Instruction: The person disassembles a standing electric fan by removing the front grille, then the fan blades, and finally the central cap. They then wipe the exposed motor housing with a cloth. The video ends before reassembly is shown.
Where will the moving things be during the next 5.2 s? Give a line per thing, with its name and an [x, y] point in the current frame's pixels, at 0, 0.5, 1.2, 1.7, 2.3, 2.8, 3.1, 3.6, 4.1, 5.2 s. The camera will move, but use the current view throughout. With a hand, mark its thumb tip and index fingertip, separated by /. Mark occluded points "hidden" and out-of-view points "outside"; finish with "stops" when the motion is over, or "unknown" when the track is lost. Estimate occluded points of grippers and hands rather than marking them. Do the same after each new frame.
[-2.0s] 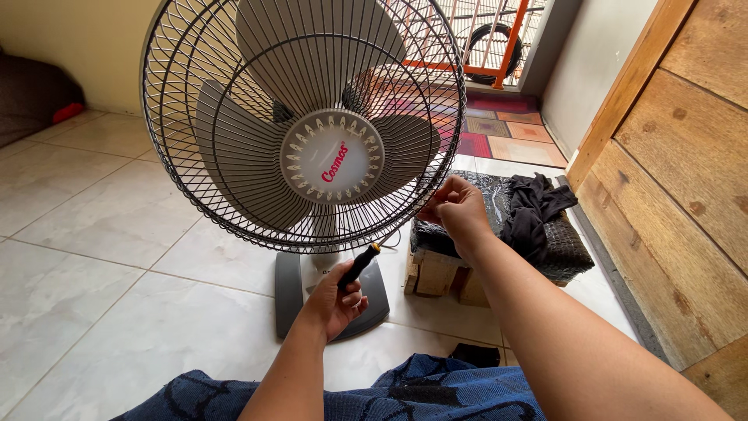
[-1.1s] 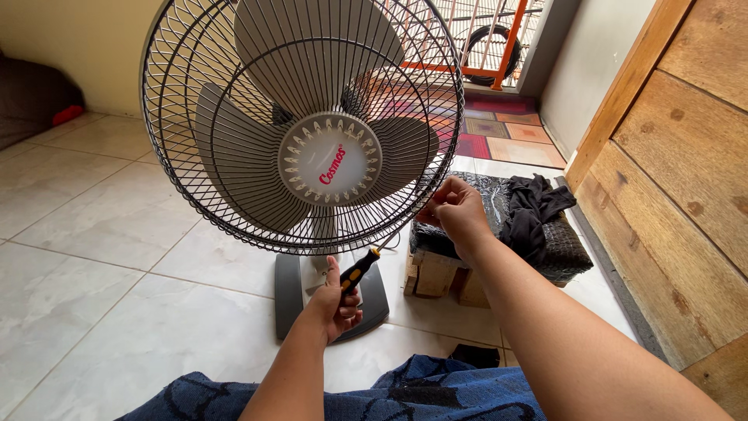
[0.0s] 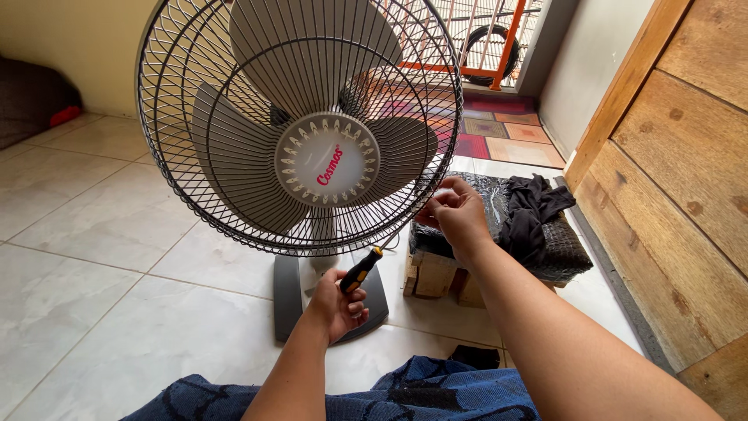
black and yellow screwdriver: [369, 260] [361, 256] [364, 257] [364, 255] [366, 268] [398, 265] [428, 236] [472, 218] [484, 249] hidden
left hand: [341, 272]/[353, 286] [336, 263]/[345, 273] [338, 258]/[346, 272] [335, 256]/[345, 276] [338, 269]/[347, 290] [369, 265]/[378, 282] [410, 249]/[410, 257] [470, 245]/[455, 220] [489, 185]/[486, 158] [158, 108]/[154, 128]
right hand: [431, 200]/[434, 188] [428, 200]/[430, 199] [428, 202]/[429, 202] [427, 200]/[418, 201] [427, 202]/[422, 200] [439, 221]/[456, 205] [434, 223]/[443, 215] [469, 224]/[473, 210] [461, 206]/[475, 203] [457, 95]/[455, 127]

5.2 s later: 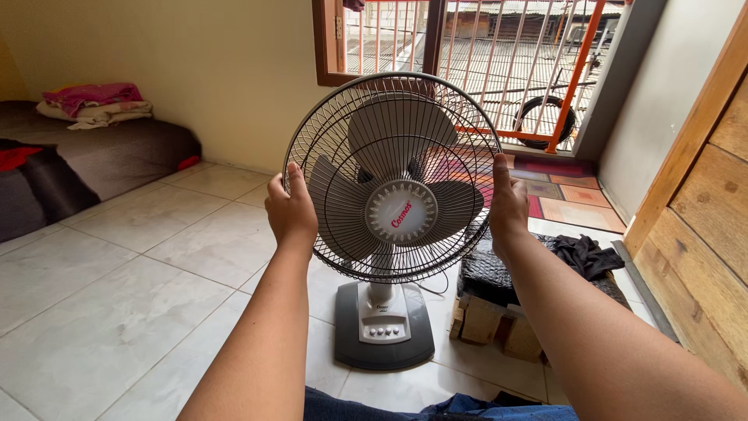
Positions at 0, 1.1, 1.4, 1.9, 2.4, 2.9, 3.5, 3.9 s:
left hand: [293, 164]/[280, 175] [283, 151]/[289, 155] [283, 146]/[290, 157] [285, 147]/[289, 151] [286, 142]/[291, 142] [285, 138]/[295, 136] [300, 127]/[302, 129] [355, 74]/[354, 85]
right hand: [500, 160]/[499, 182] [505, 153]/[491, 162] [506, 159]/[499, 164] [514, 148]/[503, 169] [505, 145]/[496, 145] [488, 118]/[494, 137] [450, 93]/[466, 99] [436, 87]/[450, 93]

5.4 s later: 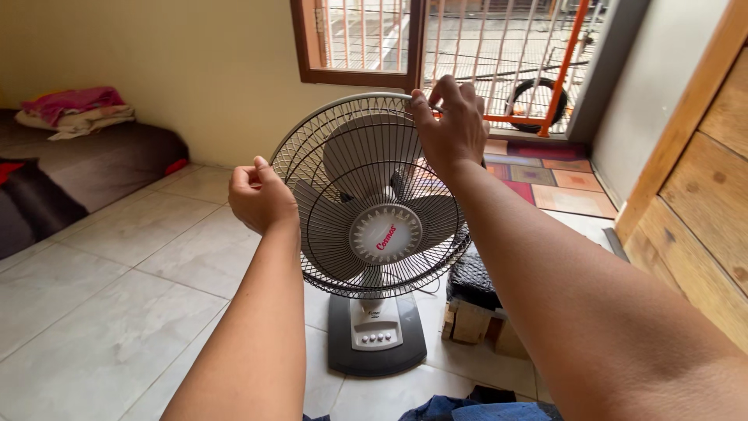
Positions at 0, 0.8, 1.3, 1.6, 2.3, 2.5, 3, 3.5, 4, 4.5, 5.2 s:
round wire front grille with Cosmos badge: [386, 232] [381, 232] [382, 232] [378, 233] [379, 236] [381, 241] [393, 256] [460, 268] [562, 268] [629, 282] [638, 271]
left hand: [257, 158]/[267, 180] [255, 242]/[272, 243] [262, 266]/[286, 258] [323, 287]/[335, 274] [329, 291]/[339, 268] [330, 289]/[338, 267] [330, 307]/[338, 277] [361, 312]/[376, 281] [426, 288]/[458, 286] [478, 260]/[482, 261] [588, 249]/[529, 219]
right hand: [415, 95]/[433, 106] [415, 91]/[430, 104] [415, 92]/[432, 105] [413, 93]/[429, 104] [408, 98]/[424, 103] [414, 106]/[428, 106] [454, 132]/[447, 125] [560, 135]/[531, 151] [704, 145]/[679, 153] outside/[747, 247] [710, 332]/[670, 340]

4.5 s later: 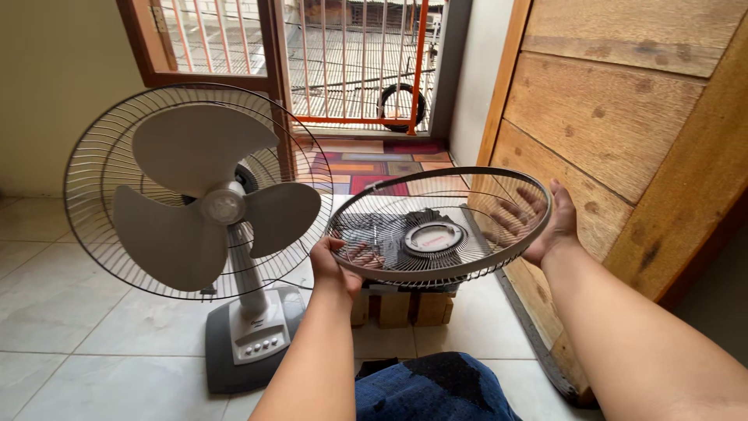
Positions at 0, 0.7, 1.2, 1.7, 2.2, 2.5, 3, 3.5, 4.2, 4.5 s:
round wire front grille with Cosmos badge: [436, 232] [452, 227] [479, 229] [480, 242] [478, 250] [474, 252] [478, 258] stops
left hand: [339, 241]/[345, 242] [420, 214]/[381, 198] [485, 220]/[438, 194] [491, 253]/[468, 224] [493, 268]/[474, 241] [464, 256]/[448, 236] [444, 255]/[432, 227] [366, 254]/[358, 221] [243, 249]/[242, 232] [146, 254]/[94, 236]
right hand: [554, 182]/[520, 193] [518, 263]/[498, 276] [514, 287]/[493, 283] [500, 302]/[481, 293] [495, 303]/[485, 302] [503, 286]/[484, 279] [510, 263]/[539, 287] [401, 231]/[423, 216] [296, 224]/[332, 206] [249, 221]/[281, 211]

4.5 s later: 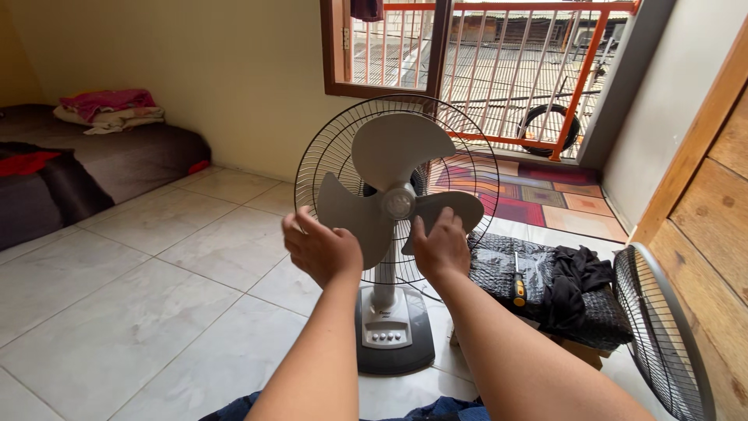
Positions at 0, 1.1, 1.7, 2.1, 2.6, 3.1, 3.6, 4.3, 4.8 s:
grey electric fan body: [386, 251] [387, 235] [393, 225] stops
grey three-blade fan propeller: [394, 199] [409, 191] [411, 184] stops
round grey blade cap: [399, 203] [420, 194] [422, 188] [422, 191] [421, 188] [421, 188] [423, 188] [421, 192] [423, 185]
left hand: [333, 231]/[306, 207] [328, 226]/[330, 220] [359, 201]/[334, 209] [367, 183]/[364, 144] [367, 187]/[367, 194] [366, 191]/[369, 190] [365, 189]/[369, 191] [366, 196]/[371, 193] [368, 196]/[373, 195]
right hand: [416, 220]/[442, 216] [413, 203]/[429, 194] [412, 193]/[433, 192] [412, 198]/[429, 192] [412, 199]/[434, 197] [412, 190]/[430, 204] [413, 188]/[427, 205] [427, 178]/[425, 214] [425, 176]/[428, 206]

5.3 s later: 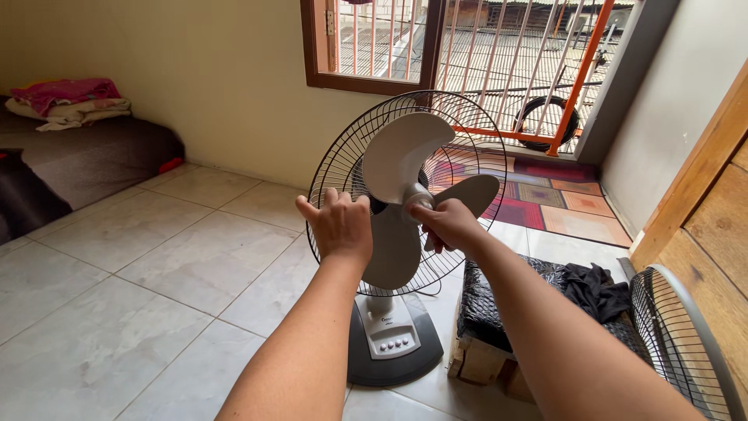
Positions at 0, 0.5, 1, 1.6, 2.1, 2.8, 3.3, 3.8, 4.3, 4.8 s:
grey electric fan body: [385, 251] [384, 250] [384, 249] [383, 251] [385, 249] [381, 245] [391, 238] [394, 239] [396, 238] [395, 232]
grey three-blade fan propeller: [408, 200] [404, 198] [404, 198] [403, 199] [409, 202] [415, 201] [422, 194] [424, 195] [426, 194] [421, 188]
round grey blade cap: [418, 205] [414, 204] [415, 205] [415, 206] [420, 209] [430, 205] [441, 197] [441, 200] [444, 197] [441, 191]
left hand: [353, 212]/[360, 215] [353, 214]/[360, 215] [353, 214]/[361, 219] [351, 216]/[359, 226] [344, 205]/[356, 176] [353, 204]/[336, 196] [373, 218]/[363, 168] [375, 217]/[363, 213] [368, 233]/[369, 222] [371, 232]/[370, 224]
right hand: [410, 206]/[427, 232] [401, 211]/[427, 225] [408, 229]/[442, 231] [407, 224]/[436, 223] [409, 219]/[427, 227] [430, 195]/[435, 215] [445, 188]/[450, 213] [444, 189]/[448, 211] [453, 180]/[447, 209] [453, 182]/[448, 203]

